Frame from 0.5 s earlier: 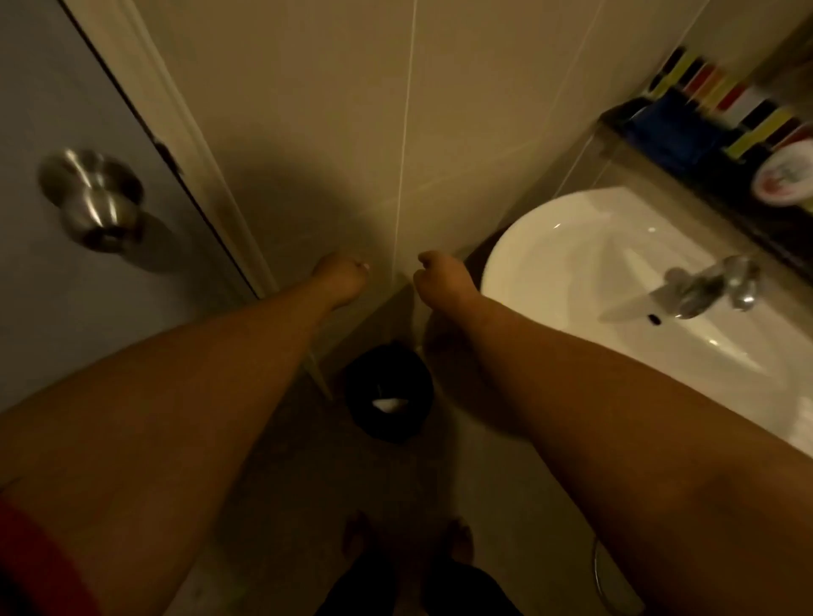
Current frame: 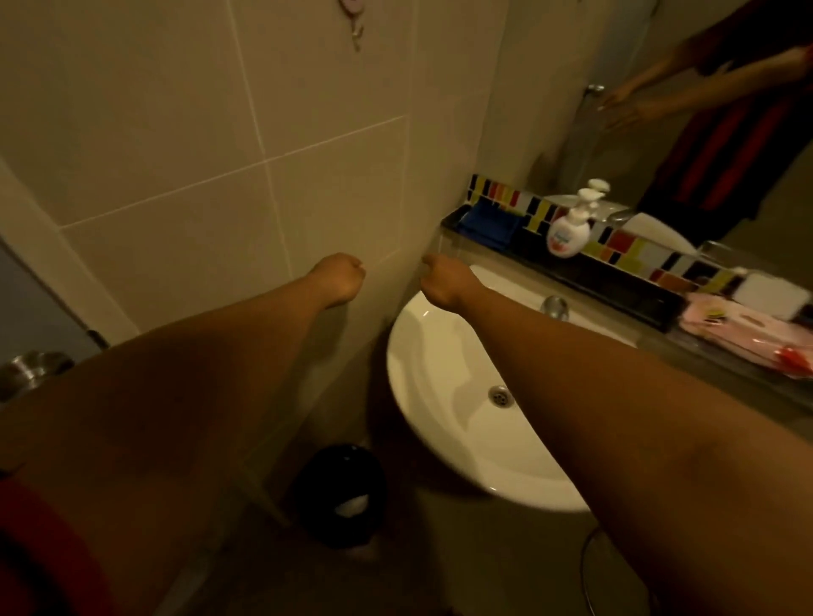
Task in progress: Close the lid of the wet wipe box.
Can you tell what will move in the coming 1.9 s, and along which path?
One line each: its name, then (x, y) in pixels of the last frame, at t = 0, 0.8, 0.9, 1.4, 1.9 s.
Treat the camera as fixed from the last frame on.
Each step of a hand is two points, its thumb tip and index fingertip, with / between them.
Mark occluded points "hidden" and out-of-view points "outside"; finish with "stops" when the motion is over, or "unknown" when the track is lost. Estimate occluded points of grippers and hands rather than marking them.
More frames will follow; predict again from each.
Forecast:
left hand: (362, 267)/(357, 268) (736, 268)/(716, 280) (764, 275)/(745, 290) (750, 288)/(742, 293) (758, 278)/(750, 290)
right hand: (431, 278)/(428, 264) outside outside (808, 320)/(797, 313) outside/(805, 313)

